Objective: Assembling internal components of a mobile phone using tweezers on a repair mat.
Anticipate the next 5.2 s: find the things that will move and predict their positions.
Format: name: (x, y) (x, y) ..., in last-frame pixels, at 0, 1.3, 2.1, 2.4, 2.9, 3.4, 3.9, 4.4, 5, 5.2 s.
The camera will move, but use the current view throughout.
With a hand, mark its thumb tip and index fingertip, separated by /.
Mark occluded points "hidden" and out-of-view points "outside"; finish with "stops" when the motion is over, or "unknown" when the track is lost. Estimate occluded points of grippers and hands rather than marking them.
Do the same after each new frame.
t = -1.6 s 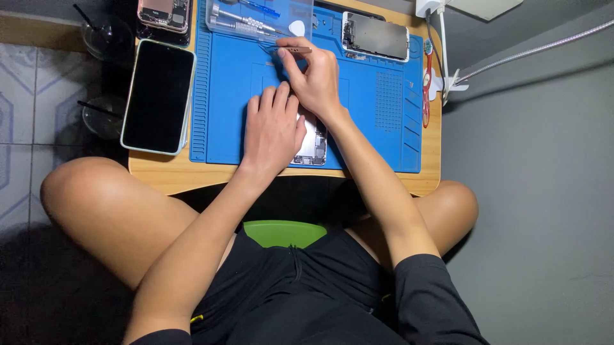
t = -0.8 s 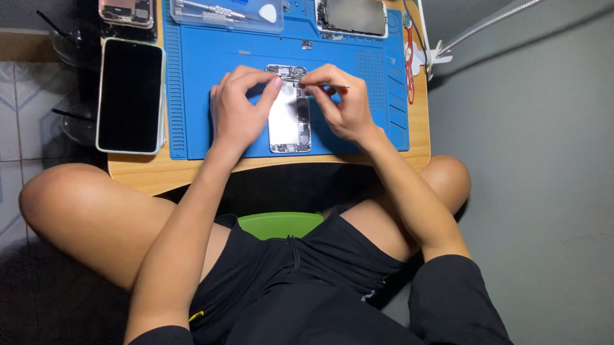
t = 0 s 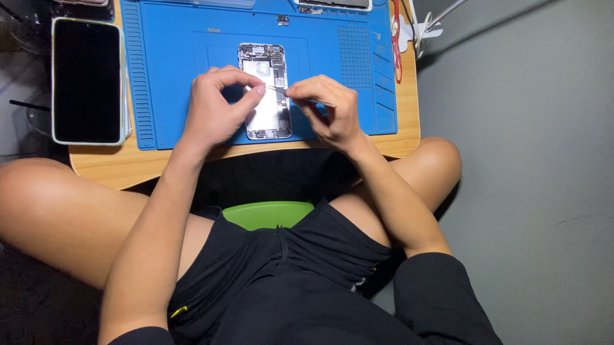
curved metal tweezers: (299, 96) (319, 97) (313, 102) stops
left hand: (261, 90)/(263, 87) (266, 90)/(266, 89) (270, 94)/(268, 94) (271, 94)/(270, 95) (269, 93)/(270, 96) (267, 94)/(266, 98) (266, 91)/(268, 93) (269, 93)/(269, 97) stops
right hand: (293, 93)/(289, 98) (301, 99)/(301, 91) (297, 102)/(293, 97) (294, 105)/(289, 102) (296, 105)/(291, 101) (296, 103)/(293, 99) (298, 101)/(294, 98) (298, 105)/(292, 102) stops

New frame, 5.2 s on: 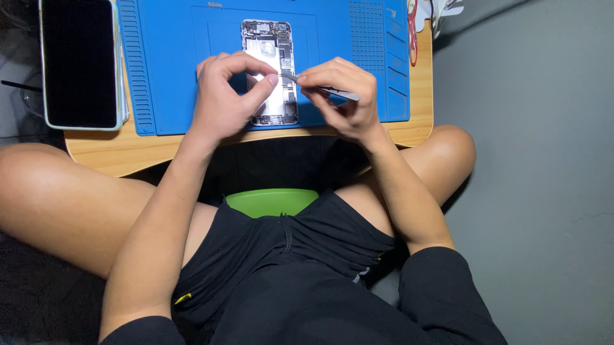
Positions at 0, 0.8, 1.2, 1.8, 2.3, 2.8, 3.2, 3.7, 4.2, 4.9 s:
curved metal tweezers: (321, 87) (326, 82) (349, 55) (360, 47) (358, 46) (347, 50) (335, 55) (321, 60) stops
opened white phone chassis: (270, 72) (270, 72) (269, 75) (257, 65) (248, 71) (248, 74) (232, 76) stops
left hand: (275, 77)/(276, 79) (275, 73)/(275, 79) (303, 90)/(266, 43) (276, 98)/(264, 55) (251, 108)/(256, 78) (281, 94)/(282, 58) (268, 109)/(271, 79) (287, 109)/(274, 66) (289, 107)/(278, 62) (289, 108)/(277, 61)
right hand: (302, 89)/(300, 86) (303, 82)/(303, 80) (335, 52)/(333, 48) (344, 44)/(341, 38) (346, 44)/(343, 42) (335, 49)/(333, 48) (324, 54)/(318, 55) (309, 58)/(304, 64) (306, 60)/(302, 64) (311, 60)/(307, 58)

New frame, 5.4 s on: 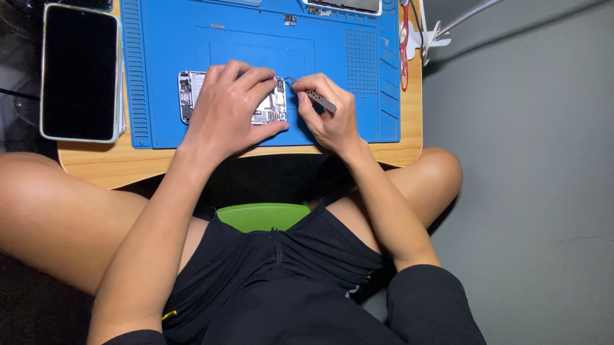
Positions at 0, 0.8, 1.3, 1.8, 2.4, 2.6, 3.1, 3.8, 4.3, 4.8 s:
curved metal tweezers: (311, 94) (313, 96) (310, 97) (311, 96) (331, 84) (373, 55) (376, 54) (370, 56) stops
small blue screwdriver: hidden hidden hidden hidden hidden hidden hidden outside outside (308, 52)
right hand: (301, 91)/(295, 90) (301, 92)/(297, 92) (300, 93)/(296, 94) (299, 93)/(295, 92) (318, 78)/(314, 77) (370, 47)/(363, 38) (374, 49)/(376, 33) outside outside (303, 57)/(312, 37)

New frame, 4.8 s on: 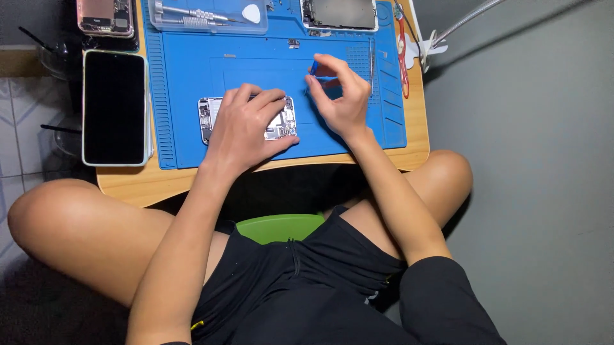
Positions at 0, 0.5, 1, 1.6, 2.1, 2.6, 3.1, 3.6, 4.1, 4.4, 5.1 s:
small blue screwdriver: (313, 71) (309, 82) (306, 84) (305, 85) (295, 86) (297, 87) (300, 89) (300, 89) (294, 91) (295, 85) (301, 84)
right hand: (309, 76)/(316, 58) (298, 91)/(320, 70) (297, 93)/(319, 73) (296, 95)/(315, 75) (292, 86)/(298, 79) (293, 81)/(302, 81) (298, 78)/(307, 82) (300, 82)/(300, 81) (292, 81)/(299, 88) (293, 80)/(298, 81) (296, 79)/(304, 77)

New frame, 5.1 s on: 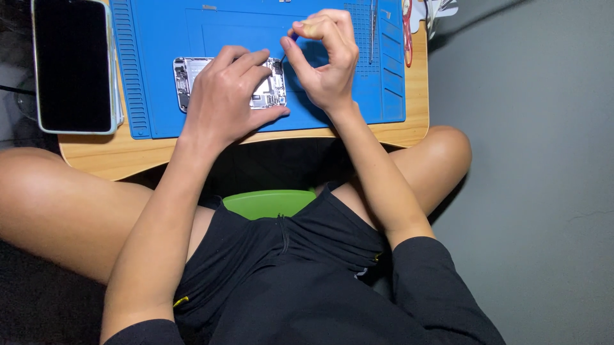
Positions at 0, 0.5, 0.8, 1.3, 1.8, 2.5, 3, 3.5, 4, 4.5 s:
curved metal tweezers: (372, 32) (372, 32) (372, 32) (372, 32) (372, 32) (372, 32) (372, 32) (378, 23) (373, 30) (355, 12)
opened white phone chassis: (229, 84) (230, 84) (230, 84) (231, 87) (235, 89) (228, 87) (225, 72) (267, 76) stops
small blue screwdriver: (291, 41) (291, 40) (317, 24) outside outside outside outside outside outside hidden
left hand: (288, 111)/(265, 74) (288, 112)/(267, 76) (288, 113)/(269, 75) (289, 110)/(278, 67) (290, 112)/(275, 70) (256, 115)/(246, 56) (207, 49)/(215, 45) (252, 71)/(242, 45) (245, 64)/(244, 51) (250, 68)/(244, 50)
right hand: (285, 35)/(295, 33) (290, 40)/(296, 28) (313, 24)/(330, 14) outside outside outside outside (365, 16)/(369, 20) (387, 13)/(368, 11) (351, 19)/(352, 10)

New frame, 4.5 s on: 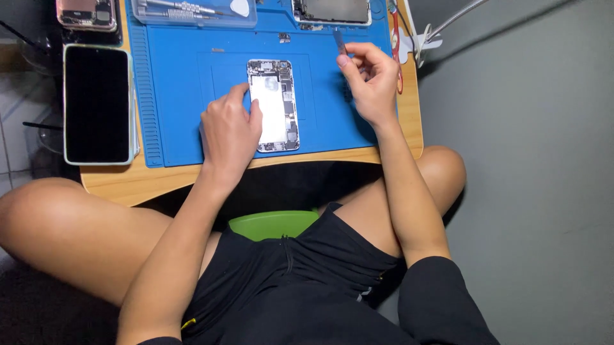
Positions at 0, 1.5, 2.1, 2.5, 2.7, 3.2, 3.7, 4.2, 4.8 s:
curved metal tweezers: (344, 53) (338, 72) (337, 75) (336, 76) (336, 75) (317, 65) (265, 38) (249, 38) (248, 40)
left hand: (253, 101)/(247, 86) (242, 125)/(252, 111) (244, 140)/(252, 134) (265, 152)/(258, 152) (263, 151)/(260, 149) (261, 146)/(256, 145) (258, 149)/(251, 153) (253, 145)/(250, 153) (258, 137)/(252, 130)
right hand: (342, 57)/(342, 50) (327, 76)/(333, 82) (328, 80)/(331, 81) (330, 80)/(330, 83) (329, 78)/(331, 83) (308, 65)/(306, 63) (257, 38)/(253, 43) (242, 39)/(244, 42) (243, 39)/(244, 43)

